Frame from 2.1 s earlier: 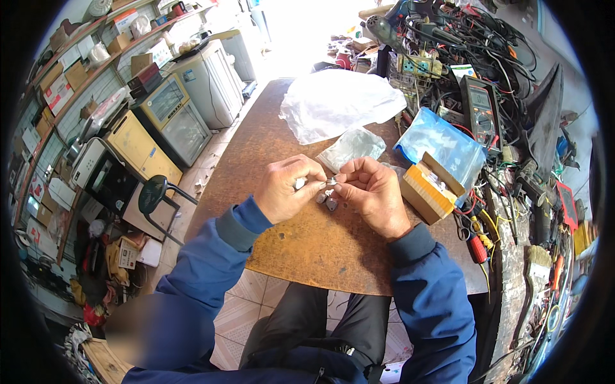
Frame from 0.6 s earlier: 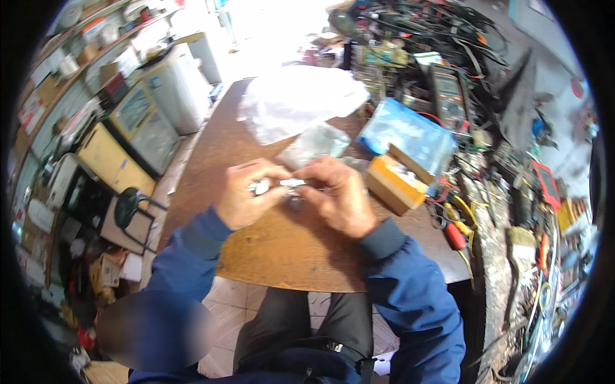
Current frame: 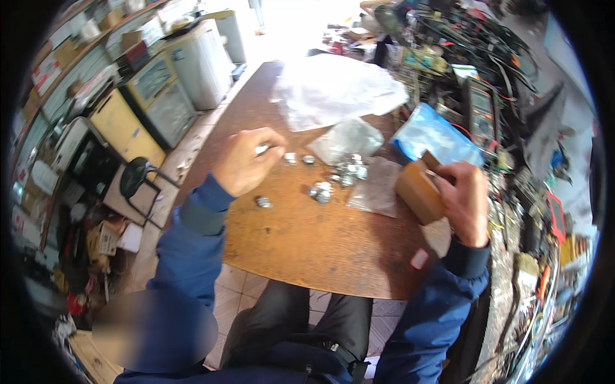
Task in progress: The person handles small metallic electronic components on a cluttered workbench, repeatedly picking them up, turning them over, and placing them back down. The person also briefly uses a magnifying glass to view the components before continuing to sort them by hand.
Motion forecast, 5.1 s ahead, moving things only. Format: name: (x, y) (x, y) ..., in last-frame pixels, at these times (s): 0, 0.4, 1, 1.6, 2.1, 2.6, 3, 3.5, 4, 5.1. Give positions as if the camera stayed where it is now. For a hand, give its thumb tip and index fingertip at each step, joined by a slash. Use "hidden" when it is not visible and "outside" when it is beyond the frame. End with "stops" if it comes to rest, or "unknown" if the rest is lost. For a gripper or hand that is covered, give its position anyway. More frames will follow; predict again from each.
small silver disc thermostat switch: (290, 158) (290, 159) (322, 177) (325, 177) (323, 172) (321, 177) (321, 179) (328, 178) (328, 177) hidden
white and silver thermostat switch: (261, 150) (273, 161) (294, 181) (295, 178) (294, 173) (295, 192) (294, 191) (296, 175) (296, 175) (266, 154)
left hand: (279, 150)/(280, 145) (285, 160)/(282, 149) (318, 185)/(319, 168) (319, 185)/(324, 169) (321, 172)/(321, 171) (317, 165)/(319, 185) (317, 166)/(321, 176) (322, 184)/(326, 171) (321, 184)/(326, 170) (270, 139)/(286, 136)
right hand: (440, 177)/(439, 170) (441, 164)/(443, 160) (334, 183)/(329, 178) (333, 178)/(327, 178) (332, 182)/(326, 171) (331, 183)/(323, 170) (332, 182)/(325, 172) (331, 184)/(327, 173) (331, 183)/(327, 173) (437, 172)/(438, 167)

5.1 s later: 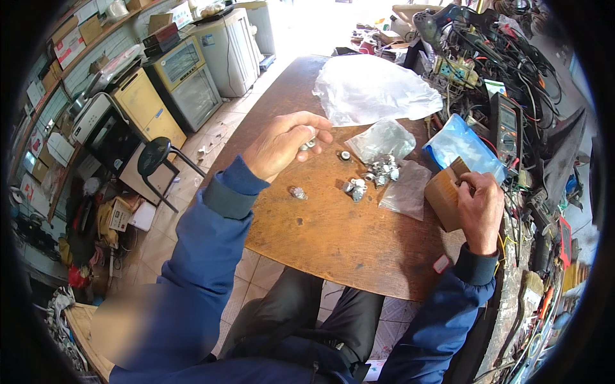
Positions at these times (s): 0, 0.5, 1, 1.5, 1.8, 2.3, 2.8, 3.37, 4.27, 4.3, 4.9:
white and silver thermostat switch: (307, 144) (335, 153) (332, 158) (311, 149) (296, 156) (319, 158) (336, 158) (356, 158) stops
round metal thermostat switch: (298, 193) (298, 193) (298, 193) (298, 193) (298, 193) (299, 194) (336, 188) hidden hidden hidden hidden
left hand: (313, 130)/(328, 129) (331, 153)/(351, 143) (334, 142)/(345, 146) (324, 133)/(323, 143) (309, 163)/(301, 157) (290, 207)/(301, 186) (349, 159)/(347, 153) (352, 165)/(359, 158) (356, 151)/(364, 145) stops
right hand: (466, 182)/(467, 177) (436, 171)/(438, 160) (364, 178)/(366, 163) (375, 176)/(377, 167) (376, 176)/(378, 168) (378, 175)/(380, 167) (372, 167)/(367, 167) (373, 163)/(368, 163) (367, 163)/(365, 152) stops

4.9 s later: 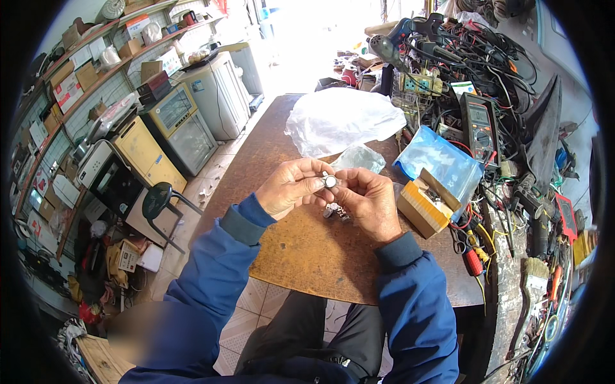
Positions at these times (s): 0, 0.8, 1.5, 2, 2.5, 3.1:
left hand: (322, 180)/(333, 173) (325, 187)/(331, 181) (327, 183)/(330, 172) (327, 181)/(332, 170) (334, 189)/(334, 175) (316, 168)/(320, 165)
right hand: (334, 189)/(332, 180) (339, 183)/(338, 172) (334, 191)/(332, 178) (336, 193)/(331, 175) (335, 191)/(336, 175) (343, 185)/(347, 172)

